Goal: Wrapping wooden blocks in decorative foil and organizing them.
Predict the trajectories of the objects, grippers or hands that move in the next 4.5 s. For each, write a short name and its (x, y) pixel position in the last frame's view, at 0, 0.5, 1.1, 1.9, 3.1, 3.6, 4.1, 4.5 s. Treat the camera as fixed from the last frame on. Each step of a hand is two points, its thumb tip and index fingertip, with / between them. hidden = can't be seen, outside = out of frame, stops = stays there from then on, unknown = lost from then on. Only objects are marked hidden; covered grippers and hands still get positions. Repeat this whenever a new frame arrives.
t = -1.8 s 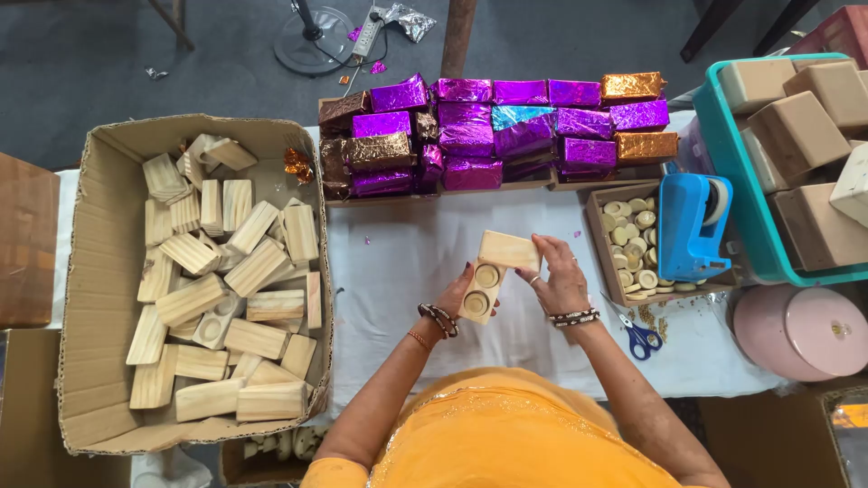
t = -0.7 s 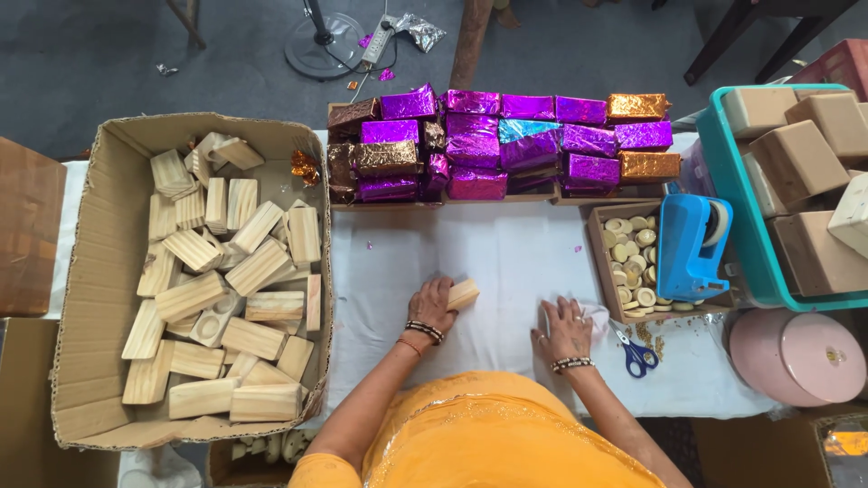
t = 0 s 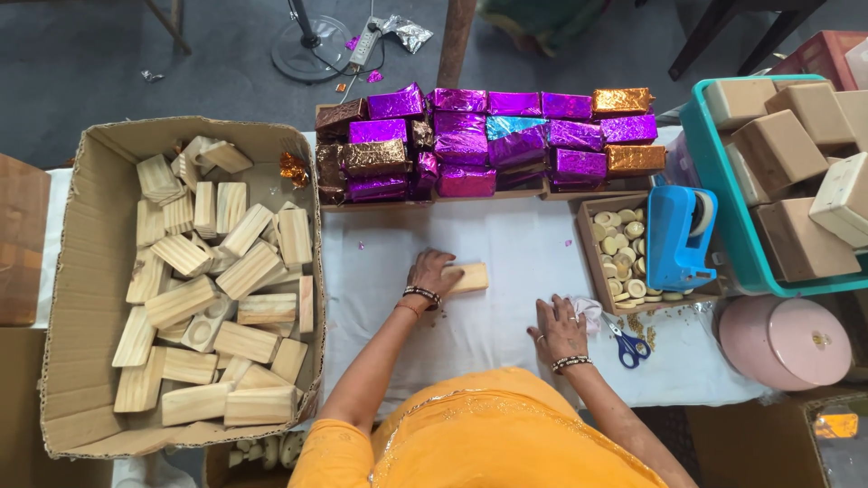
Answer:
blue and silver foil sheet: hidden hidden hidden outside outside outside (181, 371) (356, 337)
left hand: (460, 274)/(452, 258) (447, 303)/(446, 255) (438, 331)/(419, 279) (455, 362)/(429, 324) (30, 457)/(16, 456) outside (285, 383)/(249, 353) (413, 385)/(401, 351)
right hand: (529, 331)/(540, 300) (530, 332)/(541, 302) (531, 331)/(541, 302) (543, 356)/(541, 313) (558, 317)/(548, 276) (500, 285)/(502, 248) (330, 334)/(325, 293) (426, 307)/(419, 305)

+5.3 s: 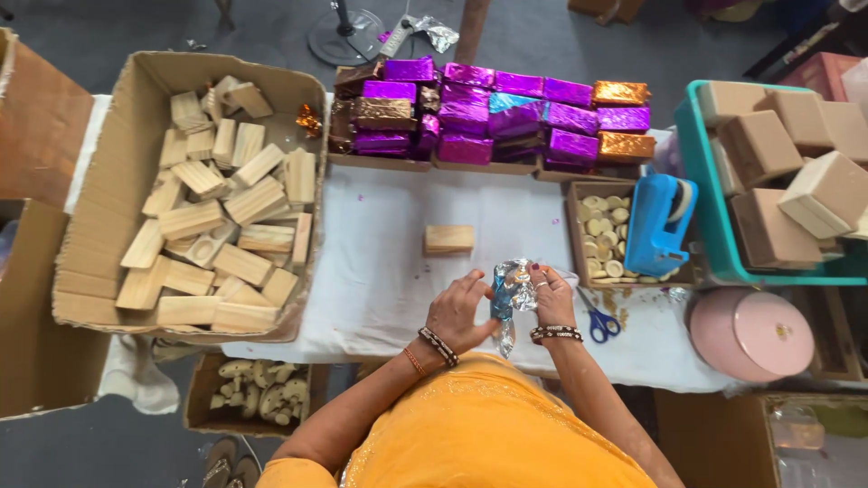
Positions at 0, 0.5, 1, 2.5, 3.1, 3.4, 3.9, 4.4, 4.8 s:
blue and silver foil sheet: (510, 296) (486, 295) (465, 304) (438, 282) (450, 274) (451, 270) (461, 264) (455, 271) (453, 274)
left hand: (497, 320)/(487, 294) (448, 275)/(445, 276) (419, 263)/(425, 267) (436, 258)/(433, 257) (439, 269)/(446, 253) (442, 261)/(438, 261) (446, 252)/(445, 253) (436, 249)/(444, 242) (433, 246)/(440, 244)
right hand: (536, 267)/(527, 269) (529, 286)/(523, 289) (526, 281)/(519, 286) (478, 266)/(476, 269) (473, 262)/(473, 268) (500, 255)/(488, 253) (471, 270)/(473, 256) (477, 270)/(475, 262) (467, 274)/(465, 272)

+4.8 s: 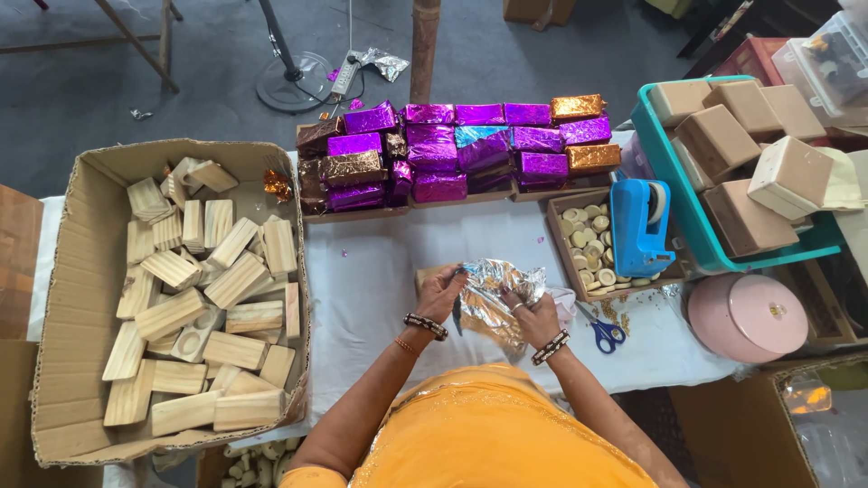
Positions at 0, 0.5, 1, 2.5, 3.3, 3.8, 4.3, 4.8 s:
blue and silver foil sheet: (496, 300) (495, 306) (503, 298) (553, 343) (515, 333) (479, 333) (475, 318) (479, 292)
left hand: (465, 273)/(470, 269) (472, 294)/(473, 275) (481, 295)/(473, 279) (547, 306)/(547, 290) (516, 311)/(508, 303) (483, 305)/(484, 299) (474, 289)/(474, 285) (463, 291)/(453, 286)
right hand: (507, 295)/(503, 293) (505, 298)/(502, 295) (506, 303)/(505, 280) (559, 301)/(551, 306) (533, 299)/(520, 288) (507, 298)/(505, 298) (496, 300)/(497, 283) (490, 284)/(490, 275)

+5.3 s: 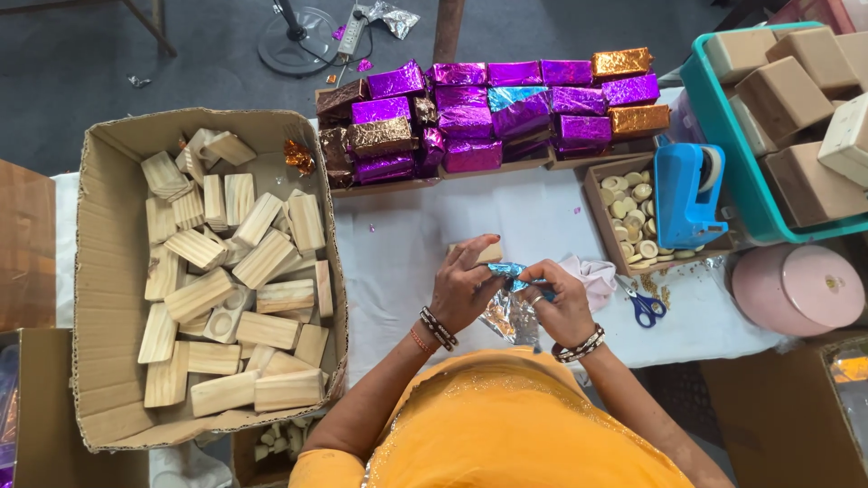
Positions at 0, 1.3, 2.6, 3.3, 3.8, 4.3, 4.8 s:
blue and silver foil sheet: (510, 294) (499, 281) (501, 287) stops
left hand: (500, 280)/(497, 272) (492, 267)/(489, 262) (492, 266)/(488, 261) (491, 271)/(484, 268) (484, 264)/(483, 266) (490, 273)/(485, 268) (487, 271)/(486, 268)
right hand: (523, 289)/(524, 280) (505, 271)/(512, 269) (502, 274)/(507, 265) (503, 274)/(509, 265) (502, 270)/(513, 270) (502, 275)/(508, 272) (501, 270)/(504, 267)

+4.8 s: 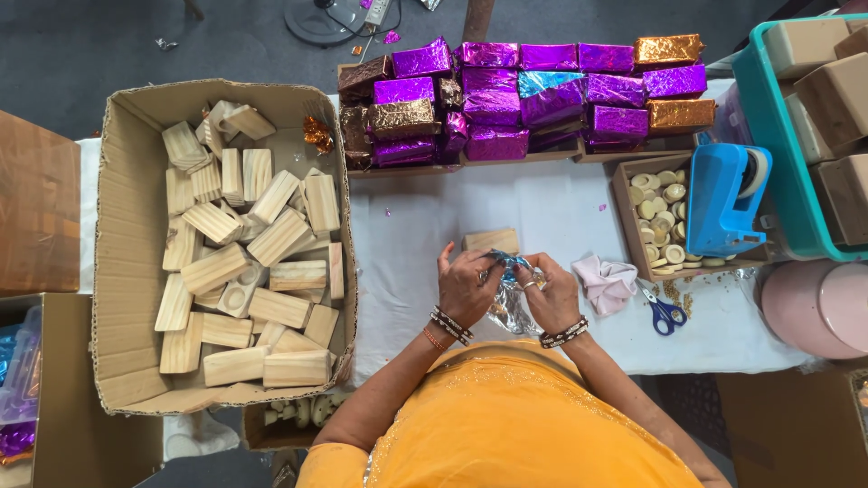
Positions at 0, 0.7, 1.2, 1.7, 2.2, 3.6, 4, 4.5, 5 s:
wooden block with swivel lid: (491, 241) (491, 241) (491, 241) (491, 241) (491, 241) (585, 239) stops
blue and silver foil sheet: (510, 287) (503, 279) (505, 262) (498, 236) (499, 268) (494, 266) (491, 265) (492, 256) (495, 257)
left hand: (502, 267)/(501, 263) (491, 257)/(501, 255) (497, 252)/(498, 248) (462, 238)/(470, 252) (470, 270)/(467, 267) (462, 286)/(458, 260) (452, 290)/(447, 258) (514, 279)/(522, 254) (460, 249)/(452, 219)
right hand: (517, 267)/(521, 264) (522, 263)/(521, 266) (511, 267)/(521, 264) (530, 257)/(530, 256) (553, 250)/(547, 249) (550, 246)/(561, 230) (492, 300)/(493, 261) (497, 299)/(498, 264) (496, 295)/(491, 261)

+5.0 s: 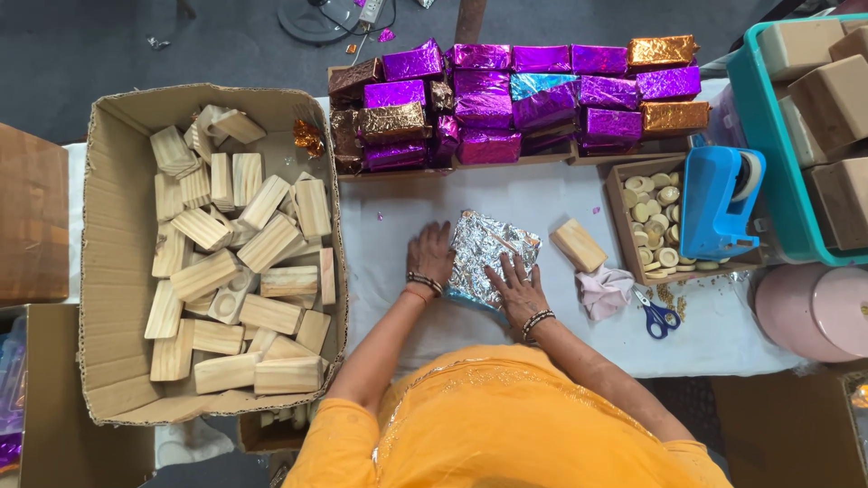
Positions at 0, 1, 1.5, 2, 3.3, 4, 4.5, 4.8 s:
wooden block with swivel lid: (579, 245) (579, 245) (579, 245) (579, 245) (578, 242) (505, 247) (536, 234) (496, 260)
left hand: (455, 254)/(447, 223) (471, 285)/(462, 245) (511, 279)/(514, 253) (468, 267)/(480, 240) (483, 306)/(488, 282) (474, 302)/(485, 283) (469, 306)/(477, 287) (468, 306)/(468, 253)
right hand: (492, 300)/(487, 266) (501, 312)/(502, 274) (503, 315)/(506, 275) (501, 312)/(502, 273) (544, 260)/(545, 243) (508, 261)/(521, 230) (532, 251)/(549, 220) (502, 275)/(508, 243)

